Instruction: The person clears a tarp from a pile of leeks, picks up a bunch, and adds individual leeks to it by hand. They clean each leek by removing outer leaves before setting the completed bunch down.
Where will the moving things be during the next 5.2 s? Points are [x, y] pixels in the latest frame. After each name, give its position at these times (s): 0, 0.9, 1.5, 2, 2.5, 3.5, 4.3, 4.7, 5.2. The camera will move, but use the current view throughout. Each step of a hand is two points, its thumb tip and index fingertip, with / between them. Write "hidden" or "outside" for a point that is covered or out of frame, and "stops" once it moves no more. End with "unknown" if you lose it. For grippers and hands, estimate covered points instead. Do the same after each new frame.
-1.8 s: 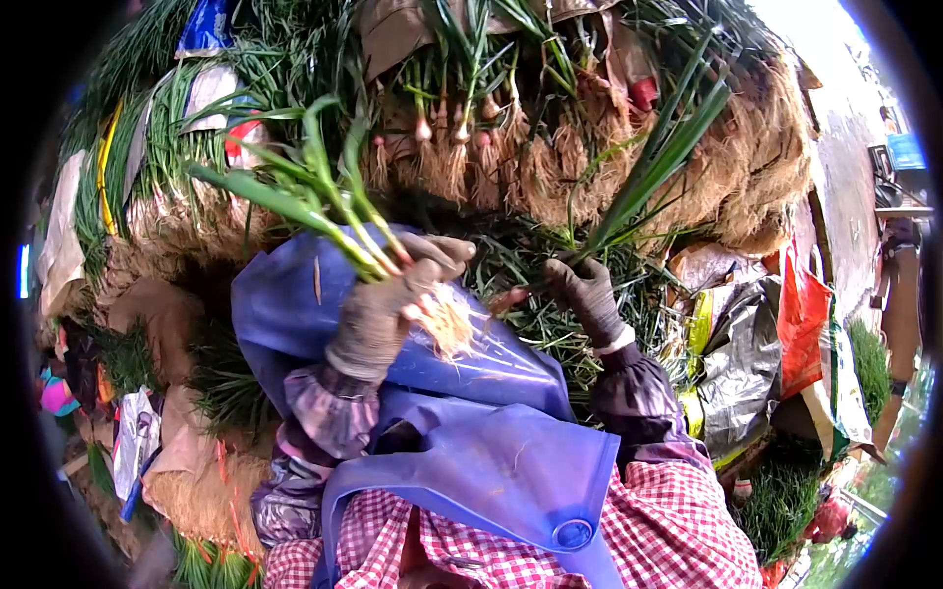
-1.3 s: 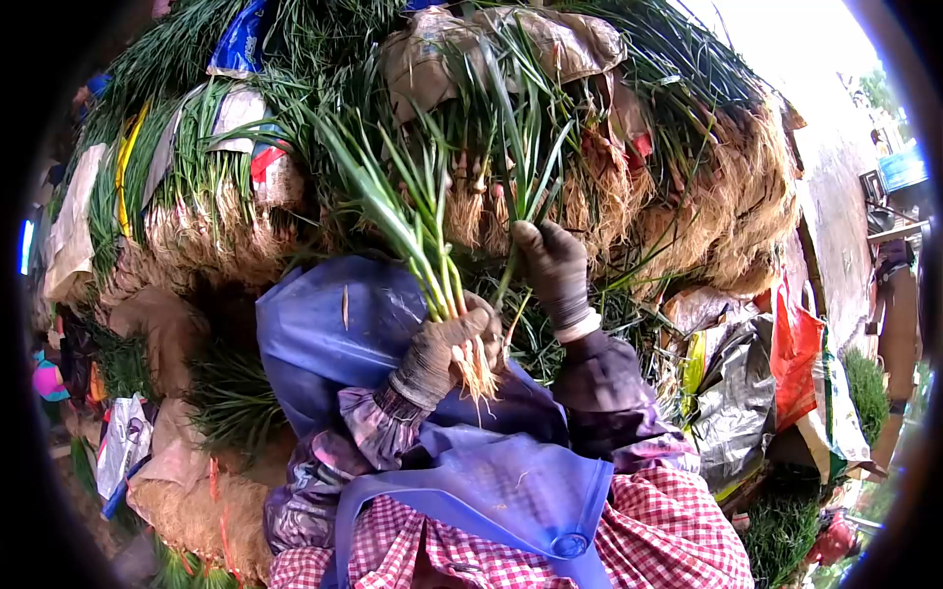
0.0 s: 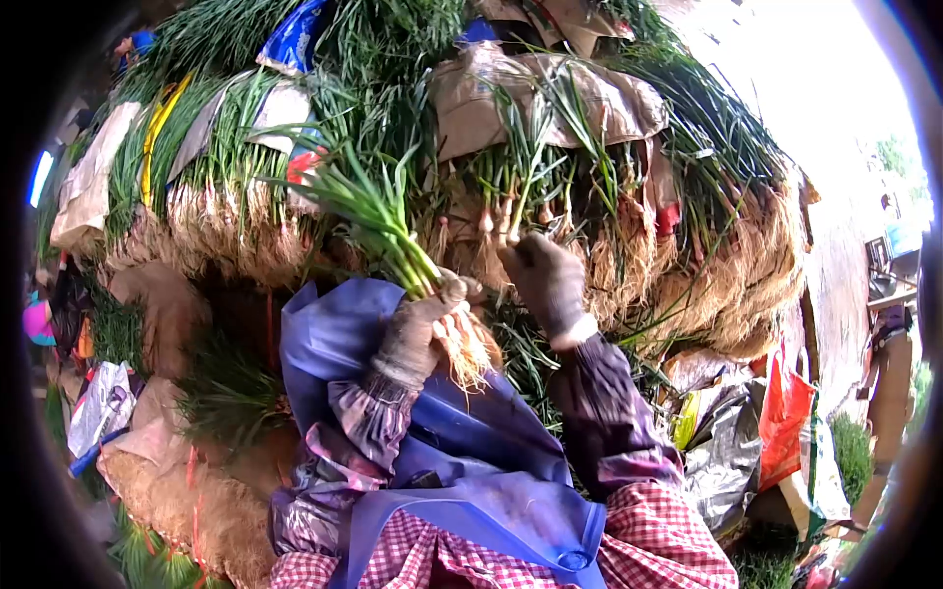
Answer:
small bunch of leeks: [417, 272] [446, 284] [456, 272] [450, 294] [438, 302] [259, 254] [324, 198] [306, 203] [358, 92]
large armful of leeks: [380, 118] [380, 118] [380, 118] [380, 118] [380, 118] [380, 118] [355, 154] [352, 174] [436, 88]
single leek: [520, 199] [493, 239] hidden hidden hidden hidden hidden hidden hidden
single leek: hidden [559, 180] [548, 205] [474, 251] [483, 257] hidden hidden hidden hidden
left hand: [460, 282]/[459, 282] [470, 313]/[486, 321] [498, 306]/[499, 296] [484, 321]/[492, 321] [474, 328]/[482, 329] [281, 258]/[288, 244] [344, 204]/[347, 201] [313, 213]/[319, 214] [382, 108]/[387, 109]
right hand: [508, 254]/[518, 255] [537, 231]/[534, 240] [551, 255]/[549, 244] [480, 291]/[470, 272] [578, 325]/[575, 316] [414, 197]/[421, 182] [358, 171]/[384, 161] [347, 164]/[347, 176] [462, 68]/[443, 80]

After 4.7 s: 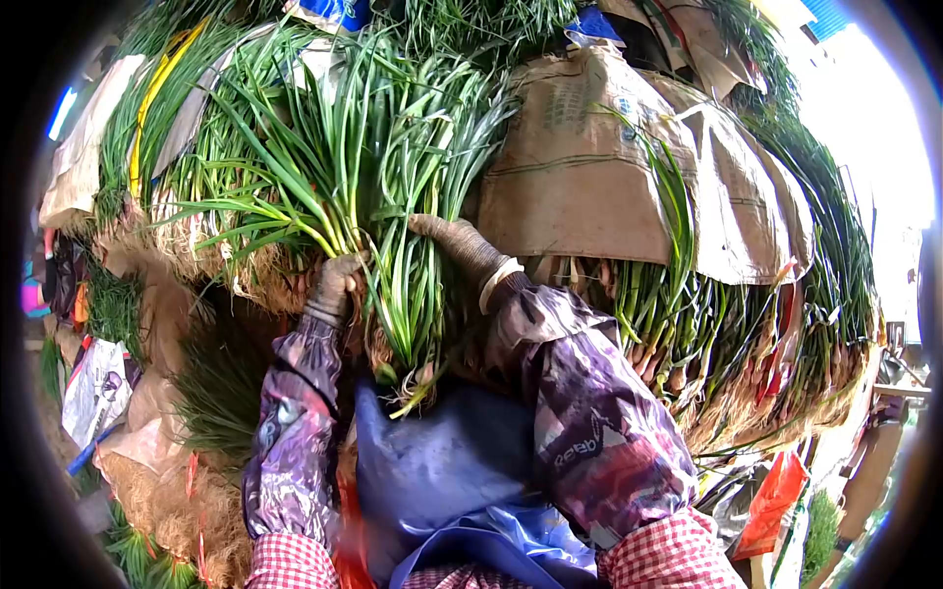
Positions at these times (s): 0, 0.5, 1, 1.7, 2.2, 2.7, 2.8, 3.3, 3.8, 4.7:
small bunch of leeks: [339, 236] [563, 311] [623, 441] [550, 530] [550, 531] [511, 546] [518, 551] [505, 546] [523, 557] outside
large armful of leeks: [417, 236] [727, 358] [784, 363] stops
single leek: hidden hidden hidden [699, 401] [631, 500] [581, 511] [584, 518] [570, 506] [566, 518] hidden
left hand: [348, 253]/[355, 253] [612, 370]/[608, 344] [660, 455]/[648, 432] [580, 548]/[588, 528] [591, 559]/[589, 548] [550, 565]/[561, 546] [548, 571]/[560, 553] [538, 567]/[540, 551] [538, 586]/[555, 533] outside
right hand: [411, 215]/[405, 225] [774, 283]/[716, 261] [841, 397]/[853, 379] [686, 479]/[691, 469] [636, 517]/[668, 490] [620, 514]/[633, 503] [617, 526]/[627, 501] [617, 537]/[611, 531] outside/[612, 522] [763, 410]/[771, 412]

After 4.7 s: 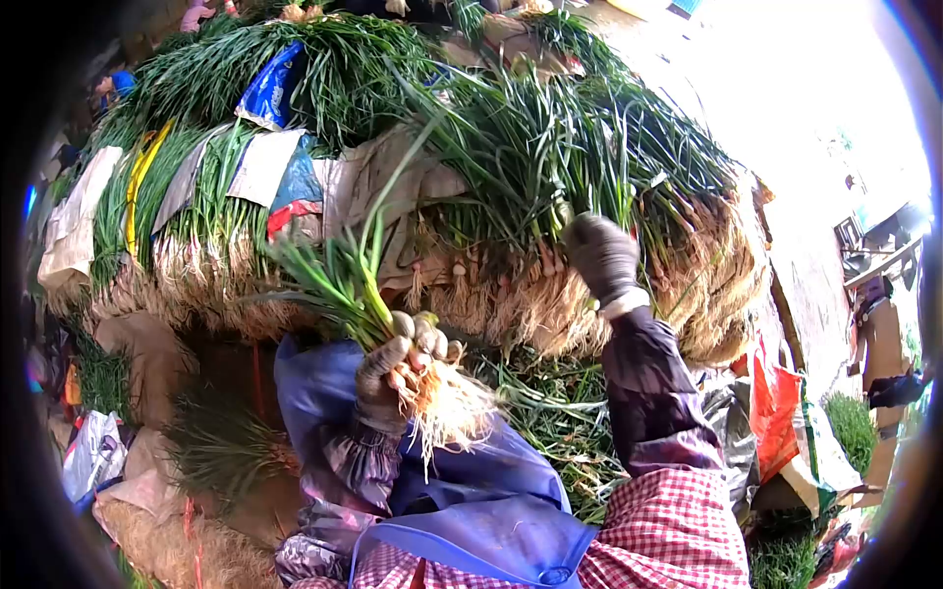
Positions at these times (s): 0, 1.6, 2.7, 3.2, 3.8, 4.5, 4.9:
small bunch of leeks: [371, 317] [247, 337] [444, 342] [430, 360] [379, 356] [422, 346] [414, 360]
single leek: hidden hidden [485, 287] [482, 307] [384, 297] hidden hidden
single leek: hidden hidden [527, 248] [527, 248] [519, 239] [449, 299] [463, 322]
left hand: [397, 347]/[414, 328] [255, 363]/[262, 314] [477, 365]/[496, 360] [455, 390]/[466, 386] [391, 395]/[415, 346] [428, 378]/[451, 360] [427, 390]/[444, 374]
right hand: [571, 233]/[582, 234] [611, 201]/[617, 203] [536, 298]/[529, 284] [503, 298]/[495, 303] [528, 309]/[545, 301] [446, 325]/[437, 293] [467, 343]/[466, 330]

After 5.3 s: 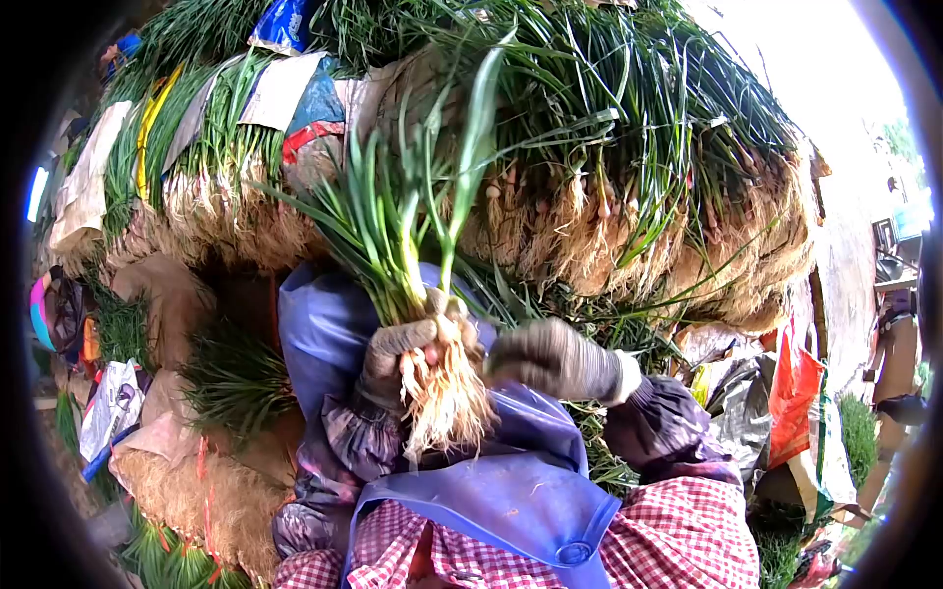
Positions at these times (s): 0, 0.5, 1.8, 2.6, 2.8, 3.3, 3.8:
small bunch of leeks: [408, 294] [396, 309] [409, 289] [395, 292] [376, 295] [383, 297] [392, 323]
single leek: [448, 250] [491, 278] hidden hidden hidden hidden hidden
single leek: hidden hidden [486, 263] [463, 258] [453, 262] [456, 271] [449, 288]
left hand: [428, 329]/[445, 308] [416, 358]/[431, 335] [430, 313]/[447, 279] [405, 326]/[424, 274] [392, 323]/[413, 276] [385, 334]/[416, 279] [422, 360]/[432, 301]
right hand: [501, 372]/[491, 365] [498, 325]/[494, 336] [484, 348]/[485, 342] [481, 250]/[470, 247] [707, 254]/[685, 271] [543, 280]/[532, 283] [448, 243]/[458, 248]

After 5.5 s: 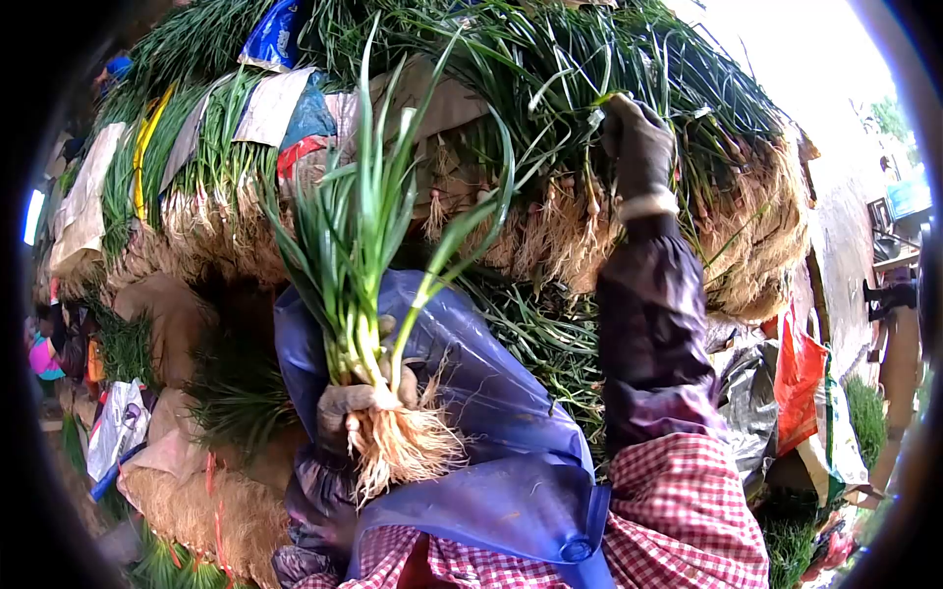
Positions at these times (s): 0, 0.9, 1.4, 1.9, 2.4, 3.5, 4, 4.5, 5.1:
small bunch of leeks: [361, 346] [419, 279] [429, 291] [412, 297] [386, 297] [392, 316] [397, 314] [376, 297] [406, 288]
single leek: hidden [591, 149] [471, 262] [446, 268] [421, 266] [430, 280] hidden hidden hidden
single leek: hidden hidden hidden hidden hidden [489, 269] [448, 287] [408, 252] hidden
single leek: hidden hidden hidden hidden hidden hidden hidden [538, 144] [477, 246]
left hand: [369, 370]/[392, 325] [429, 309]/[454, 300] [427, 319]/[457, 321] [398, 329]/[426, 333] [375, 340]/[402, 339] [397, 340]/[423, 336] [398, 343]/[428, 340] [366, 332]/[400, 322] [394, 303]/[427, 287]
right hand: [612, 108]/[608, 120] [600, 200]/[618, 209] [525, 285]/[524, 231] [499, 308]/[492, 274] [435, 284]/[429, 296] [477, 347]/[487, 341] [461, 341]/[456, 318] [552, 202]/[570, 199] [482, 344]/[481, 332]

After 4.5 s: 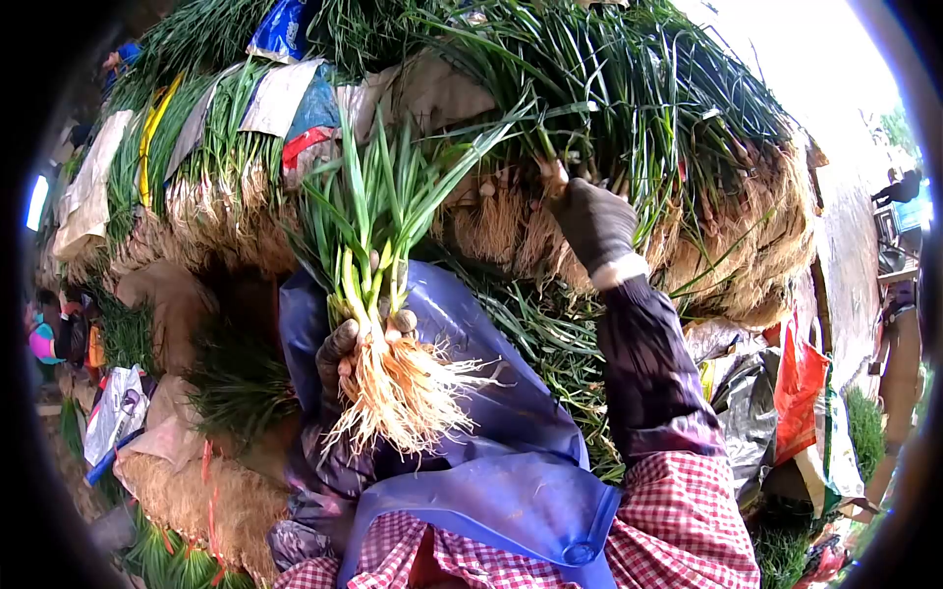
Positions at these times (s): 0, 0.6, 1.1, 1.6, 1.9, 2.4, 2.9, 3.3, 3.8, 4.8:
small bunch of leeks: [371, 287] [403, 280] [411, 282] [402, 285] [411, 298] [402, 297] [405, 295] [402, 298] [398, 293] [336, 281]
single leek: [542, 140] [476, 240] [455, 252] [439, 257] [453, 269] [449, 274] [446, 273] [441, 269] [436, 264] hidden
left hand: [360, 322]/[395, 313] [390, 294]/[424, 280] [407, 301]/[442, 284] [364, 308]/[405, 293] [408, 330]/[437, 324] [406, 324]/[434, 324] [413, 319]/[437, 317] [409, 314]/[432, 312] [398, 323]/[421, 329] [325, 313]/[372, 282]
right hand: [555, 198]/[573, 196] [478, 339]/[477, 327] [477, 360]/[471, 342] [455, 273]/[456, 256] [480, 344]/[475, 336] [469, 271]/[459, 257] [476, 259]/[464, 239] [516, 365]/[527, 355] [497, 210]/[498, 215] [444, 219]/[456, 218]

